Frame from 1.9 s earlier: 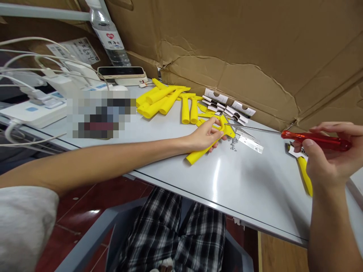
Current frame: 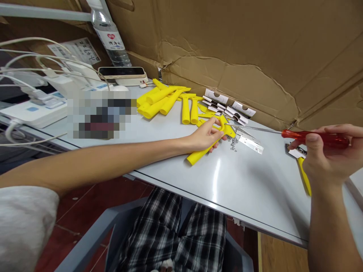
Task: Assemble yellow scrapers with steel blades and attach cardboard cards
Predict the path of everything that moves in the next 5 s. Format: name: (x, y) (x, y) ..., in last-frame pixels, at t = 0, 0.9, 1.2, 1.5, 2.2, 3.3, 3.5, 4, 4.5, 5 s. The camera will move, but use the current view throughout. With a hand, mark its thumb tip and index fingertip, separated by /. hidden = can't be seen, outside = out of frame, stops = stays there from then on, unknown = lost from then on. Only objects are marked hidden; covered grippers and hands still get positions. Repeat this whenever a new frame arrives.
red-handled screwdriver: (293, 134) (292, 136) (293, 137) (293, 138) (294, 139) (290, 142) (290, 142) (276, 138) (272, 134) (268, 139)
right hand: (300, 140)/(330, 133) (298, 143)/(327, 131) (297, 140)/(325, 136) (310, 142)/(329, 133) (303, 141)/(326, 133) unknown

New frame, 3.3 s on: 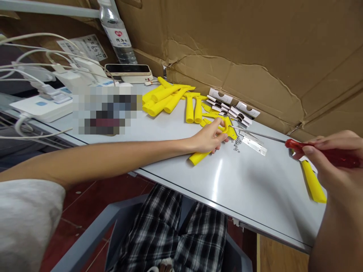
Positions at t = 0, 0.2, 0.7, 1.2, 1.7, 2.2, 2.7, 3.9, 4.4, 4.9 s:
red-handled screwdriver: (297, 145) (297, 145) (282, 140) (277, 136) (272, 141) (283, 143) stops
yellow scraper with blade: (207, 150) (207, 150) (211, 142) (211, 144) (211, 143) (221, 141) (224, 141) (233, 147) stops
black and white cardboard card: (221, 96) (221, 96) (221, 96) (221, 96) (221, 96) (221, 96) (221, 96) (222, 96) (222, 97) (230, 84)
left hand: (228, 136)/(225, 130) (227, 136)/(225, 130) (227, 128)/(225, 124) (229, 132)/(229, 126) (229, 131)/(230, 124) (231, 123)/(233, 123) (234, 126)/(229, 121) (215, 96)/(211, 94) (217, 99)/(217, 89) (221, 86)/(218, 81)

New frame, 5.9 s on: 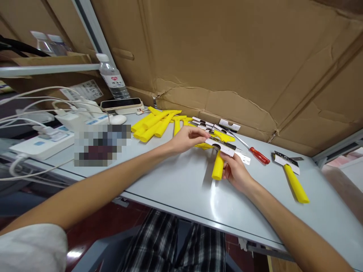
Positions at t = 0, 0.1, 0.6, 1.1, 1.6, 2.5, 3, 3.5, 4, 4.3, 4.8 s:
yellow scraper with blade: (220, 160) (220, 160) (220, 161) (219, 161) (223, 158) (243, 143) (242, 143) (235, 145) (235, 146) (232, 149) (228, 151)
black and white cardboard card: (220, 146) (220, 144) (219, 142) (220, 143) (217, 140) (213, 159) (215, 158) (215, 159) (217, 162) (217, 166) (212, 167)
left hand: (209, 142)/(207, 141) (209, 141)/(207, 138) (208, 147)/(212, 133) (210, 148)/(212, 139) (208, 145)/(209, 139) (210, 161)/(213, 157) (212, 156)/(215, 153) (212, 153)/(214, 149) (212, 168)/(221, 149) (215, 169)/(220, 153) (214, 174)/(221, 161)
right hand: (219, 153)/(218, 151) (219, 153)/(218, 151) (218, 153)/(217, 151) (218, 153)/(216, 152) (224, 149)/(224, 148) (240, 139)/(245, 142) (231, 145)/(238, 145) (223, 150)/(226, 145) (226, 148)/(230, 146) (225, 150)/(226, 145) (221, 155)/(223, 145)

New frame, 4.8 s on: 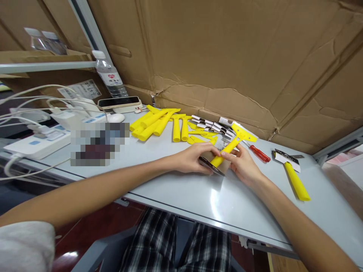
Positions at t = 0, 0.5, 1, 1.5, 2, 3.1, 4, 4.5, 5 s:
yellow scraper with blade: (228, 149) (227, 149) (221, 152) (205, 165) (209, 165) (210, 183) (207, 178) stops
black and white cardboard card: (212, 165) (216, 157) (216, 154) (214, 147) (213, 142) (206, 149) stops
left hand: (214, 173)/(221, 159) (216, 164)/(215, 154) (216, 160)/(216, 150) (217, 152)/(216, 141) (217, 147)/(211, 137) (206, 147)/(208, 143) (202, 157)/(203, 156) (193, 176)/(196, 163) (195, 181)/(196, 163)
right hand: (220, 153)/(223, 143) (230, 142)/(222, 149) (234, 141)/(233, 143) (226, 147)/(220, 144) (214, 161)/(216, 146) (208, 177)/(202, 173) (210, 173)/(205, 168) (216, 179)/(211, 175) (216, 191)/(217, 172)

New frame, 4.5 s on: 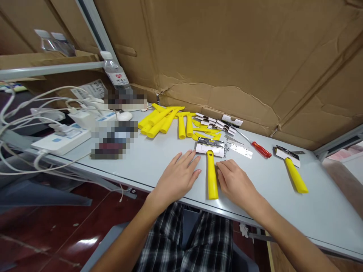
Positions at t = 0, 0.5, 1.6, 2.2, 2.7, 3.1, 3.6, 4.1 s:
yellow scraper with blade: (212, 171) (212, 171) (206, 192) (288, 195) (293, 168) (308, 150) (294, 165) hidden
black and white cardboard card: (210, 147) (210, 147) (199, 163) (280, 171) (288, 150) (309, 131) (280, 150) hidden
yellow scraper with cardboard card: (294, 172) (294, 172) (294, 172) (294, 172) (294, 172) (294, 172) (311, 163) hidden
left hand: (199, 170)/(201, 158) (200, 174)/(201, 159) (182, 162)/(185, 162) (181, 162)/(183, 163) stops
right hand: (220, 173)/(215, 170) (220, 184)/(220, 167) (203, 175)/(204, 163) (282, 188)/(282, 176) (289, 157)/(292, 154) (300, 145)/(306, 138) (282, 156)/(284, 150) unknown

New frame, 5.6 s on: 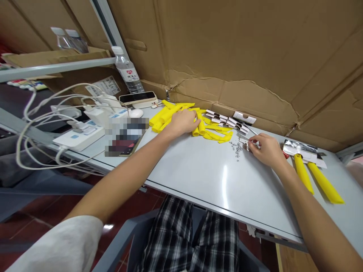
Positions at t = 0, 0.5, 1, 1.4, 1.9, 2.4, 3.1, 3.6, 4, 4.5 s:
yellow scraper handle: (200, 121) (197, 123) (221, 142) (224, 161) (220, 163) (219, 164) (222, 173) (222, 177) (223, 175) (224, 171)
steel blade: (246, 143) (247, 144) (254, 148) (250, 147) (247, 147) (249, 149) (245, 150) (253, 139) (249, 140) (239, 146)
left hand: (200, 120)/(195, 119) (200, 123)/(197, 113) (221, 144)/(218, 132) (235, 144)/(231, 141) (231, 143)/(228, 144) (232, 145)/(229, 145) (237, 154)/(233, 154) (239, 158)/(236, 157) (238, 155)/(234, 154) (239, 147)/(232, 147)
right hand: (251, 143)/(250, 143) (254, 142)/(252, 142) (256, 131)/(246, 133) (244, 151)/(242, 144) (261, 151)/(254, 146) (261, 160)/(259, 153) (256, 164)/(254, 162) (251, 152)/(252, 145) (246, 144)/(248, 142) (235, 147)/(232, 147)

